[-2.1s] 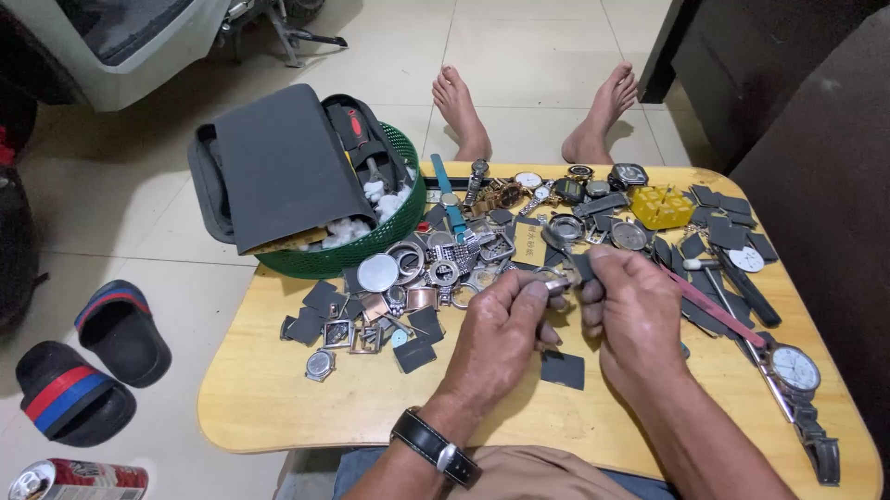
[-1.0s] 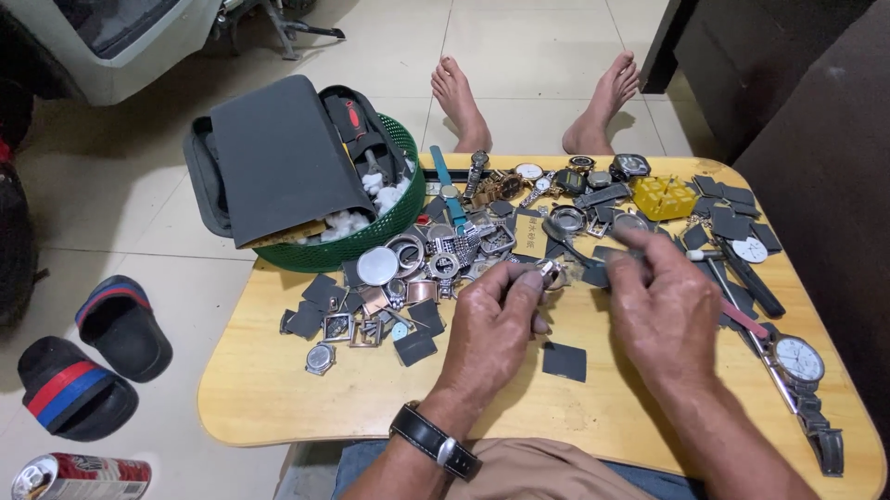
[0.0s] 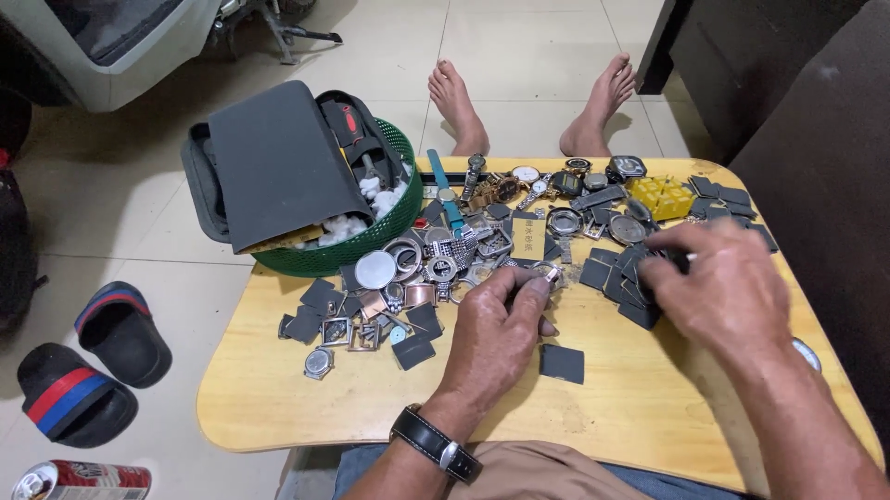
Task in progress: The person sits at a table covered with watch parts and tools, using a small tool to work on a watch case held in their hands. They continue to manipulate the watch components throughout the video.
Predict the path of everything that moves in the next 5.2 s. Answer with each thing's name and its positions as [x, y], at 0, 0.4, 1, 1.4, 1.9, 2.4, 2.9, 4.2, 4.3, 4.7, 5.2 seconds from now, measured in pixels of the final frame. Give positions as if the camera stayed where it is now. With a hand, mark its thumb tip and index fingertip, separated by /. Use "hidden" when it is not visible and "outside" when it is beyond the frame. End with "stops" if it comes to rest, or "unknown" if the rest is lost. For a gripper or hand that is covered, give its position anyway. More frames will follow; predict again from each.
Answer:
small dark sandpaper square: [595, 275] [593, 279] [562, 272] [563, 290] hidden hidden hidden [567, 276] [567, 276] [570, 277] [591, 272]
left hand: [545, 288]/[553, 290] [546, 292]/[556, 297] [542, 293]/[556, 294] [535, 287]/[554, 293] [539, 289]/[556, 297] [539, 291]/[553, 294] [536, 289]/[554, 296] [572, 304]/[569, 305] [562, 302]/[560, 304] [552, 297]/[565, 302] [536, 286]/[554, 289]
right hand: [653, 263]/[654, 249] [590, 284]/[603, 273] [575, 266]/[580, 265] [567, 274]/[570, 272] [569, 272]/[573, 272] [567, 278]/[571, 276] [569, 276]/[570, 271] [579, 259]/[583, 263] [576, 258]/[582, 264] [577, 260]/[580, 261] [604, 259]/[609, 260]

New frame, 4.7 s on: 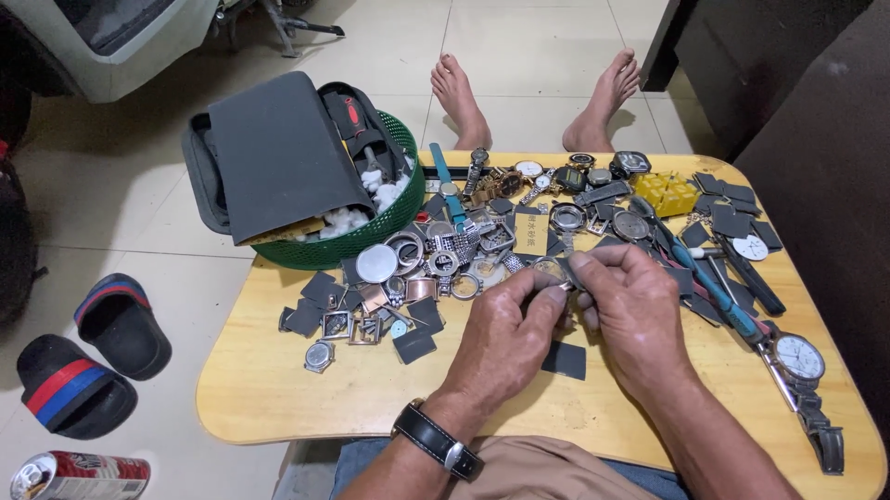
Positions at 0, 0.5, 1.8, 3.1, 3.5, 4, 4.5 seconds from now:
small dark sandpaper square: [573, 274] [594, 268] [609, 308] [569, 293] hidden hidden hidden
left hand: [555, 294]/[568, 298] [539, 282]/[557, 285] [555, 293]/[562, 295] [544, 291]/[563, 294] [544, 292]/[563, 293] [552, 298]/[561, 309] [551, 298]/[563, 307]
right hand: [580, 257]/[583, 257] [607, 255]/[613, 256] [641, 307]/[627, 285] [579, 274]/[583, 267] [577, 270]/[581, 258] stops

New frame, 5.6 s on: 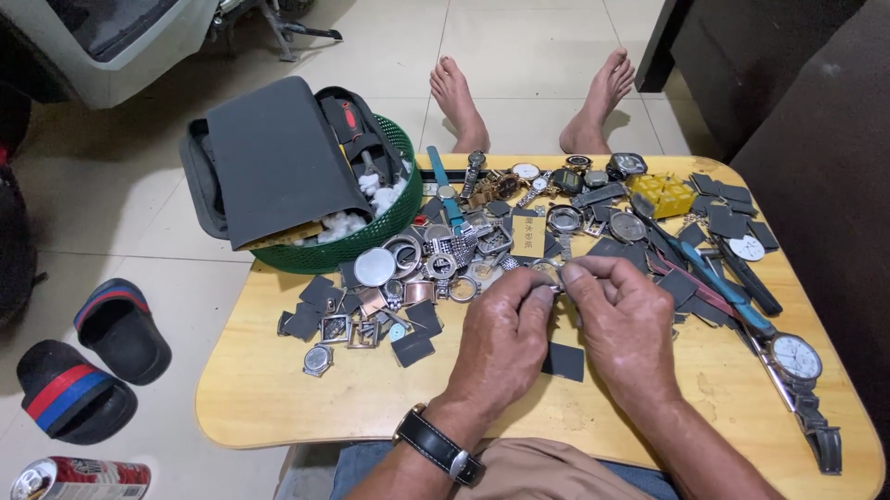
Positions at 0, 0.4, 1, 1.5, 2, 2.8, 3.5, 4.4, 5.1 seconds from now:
silver metal watch case: [549, 279] [553, 280] [551, 279] [551, 281] [551, 280] [562, 280] [550, 277] [565, 290] [554, 280]
small dark sandpaper square: hidden hidden hidden hidden [569, 287] [585, 275] hidden [579, 278] [575, 278]
left hand: [541, 291]/[560, 291] [552, 299]/[562, 298] [542, 293]/[552, 295] [548, 297]/[558, 301] [547, 297]/[558, 299] [556, 298]/[568, 296] [550, 298]/[563, 295] [566, 316]/[576, 313] [553, 297]/[557, 307]
right hand: [575, 271]/[574, 266] [573, 273]/[573, 261] [567, 279]/[569, 267] [575, 277]/[576, 269] [573, 285]/[576, 270] [595, 270]/[593, 256] [570, 290]/[571, 277] [585, 270]/[585, 263] [564, 286]/[568, 271]

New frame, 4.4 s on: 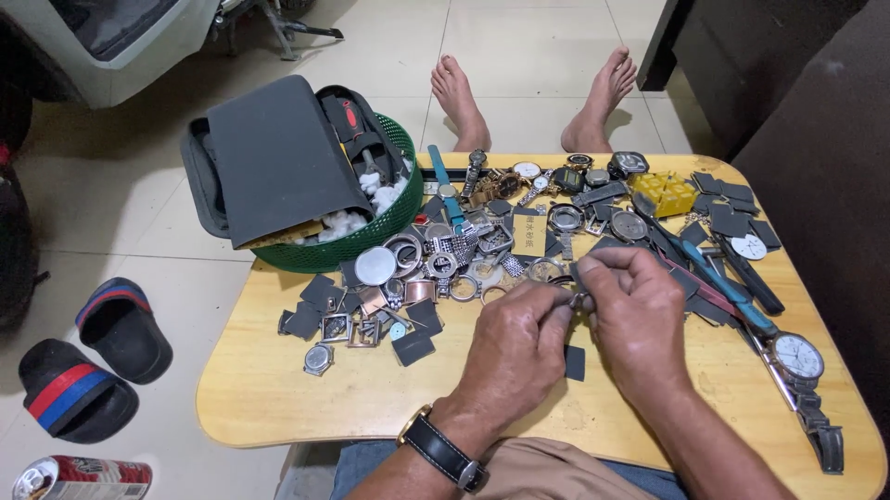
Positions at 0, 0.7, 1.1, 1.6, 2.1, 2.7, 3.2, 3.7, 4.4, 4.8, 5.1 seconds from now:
small dark sandpaper square: [578, 276] [574, 276] [572, 276] [570, 286] [568, 277] [574, 282] [574, 287] [581, 276] [575, 285] [569, 296] [564, 302]
left hand: [565, 315]/[575, 312] [552, 296]/[556, 306] [558, 303]/[563, 312] [555, 300]/[563, 305] [557, 303]/[565, 307] [564, 308]/[573, 299] [563, 307]/[567, 305] [564, 304]/[565, 305] [548, 293]/[542, 273] [529, 294]/[541, 276] [528, 290]/[536, 266]
right hand: [585, 269]/[584, 262] [563, 285]/[567, 270] [579, 269]/[579, 265] [575, 282]/[576, 272] [573, 263]/[573, 265] [578, 268]/[582, 254] [580, 277]/[586, 256] [582, 263]/[586, 252] [582, 270]/[579, 255] [568, 273]/[570, 264] [564, 275]/[567, 262]

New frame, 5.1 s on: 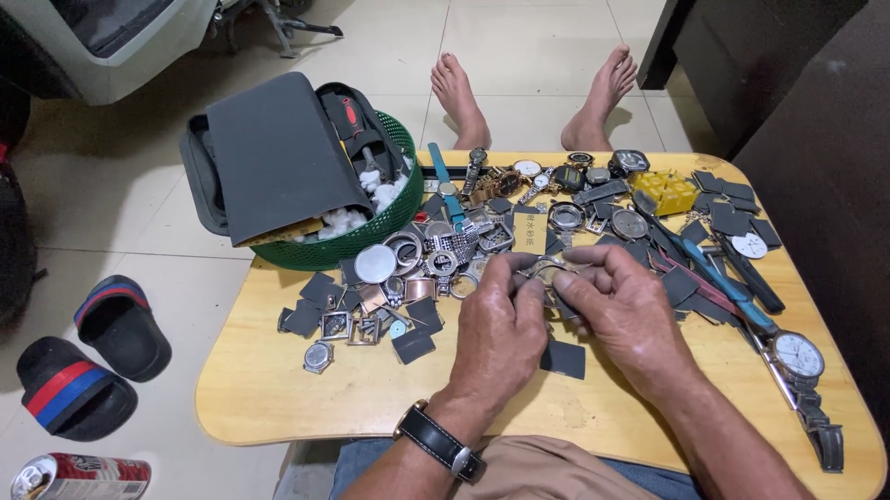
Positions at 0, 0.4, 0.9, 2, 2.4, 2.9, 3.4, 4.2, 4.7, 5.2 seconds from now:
silver metal watch case: [549, 281] [556, 292] [555, 289] [560, 298] [555, 292] [552, 291] [554, 279] [560, 293] stops
small dark sandpaper square: [565, 301] [564, 294] [566, 299] [568, 293] [573, 299] [569, 303] [577, 285] [600, 283] [565, 297] [568, 296]
left hand: [529, 288]/[537, 265] [532, 285]/[542, 276] [529, 285]/[538, 278] [531, 300]/[535, 267] [525, 298]/[530, 262] [529, 293]/[531, 260] [553, 293]/[541, 261] [531, 299]/[529, 259] [538, 301]/[538, 266] [535, 290]/[536, 261]
right hand: [565, 274]/[567, 261] [565, 270]/[568, 267] [566, 277]/[569, 270] [560, 264]/[563, 256] [563, 273]/[565, 254] [560, 277]/[553, 269] [571, 256]/[568, 257] [584, 248]/[588, 243] [551, 265]/[554, 265] [558, 274]/[563, 259]

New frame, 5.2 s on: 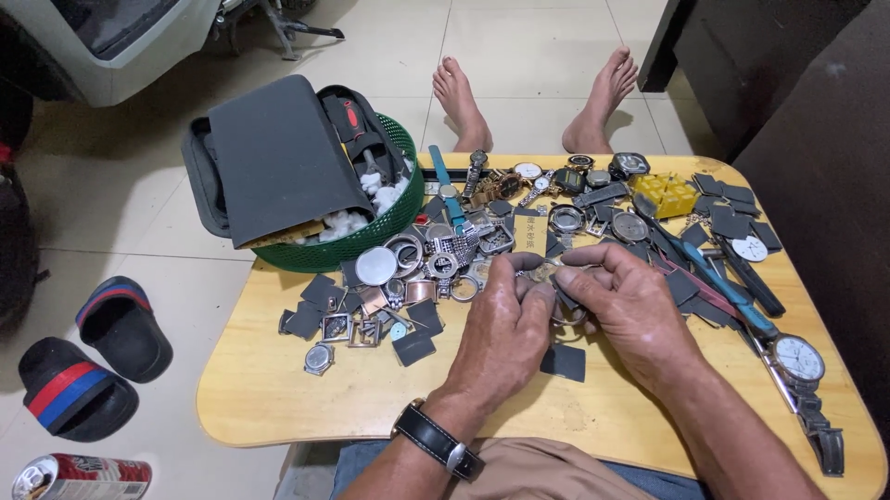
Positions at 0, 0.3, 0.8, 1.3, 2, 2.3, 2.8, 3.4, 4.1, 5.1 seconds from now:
small dark sandpaper square: [567, 296] [570, 298] [548, 283] [570, 281] [566, 291] [567, 292] [573, 296] [566, 301] [567, 294] hidden
left hand: [535, 290]/[536, 262] [535, 291]/[536, 268] [530, 284]/[543, 277] [527, 281]/[541, 270] [536, 285]/[544, 283] [534, 286]/[540, 284] [540, 288]/[554, 280] [533, 287]/[545, 269] [533, 287]/[544, 285] [539, 286]/[544, 289]
right hand: [558, 274]/[563, 260] [560, 276]/[562, 255] [555, 272]/[553, 270] [572, 260]/[577, 264] [565, 266]/[576, 259] [567, 269]/[574, 259] [572, 264]/[572, 251] [563, 272]/[575, 253] stops

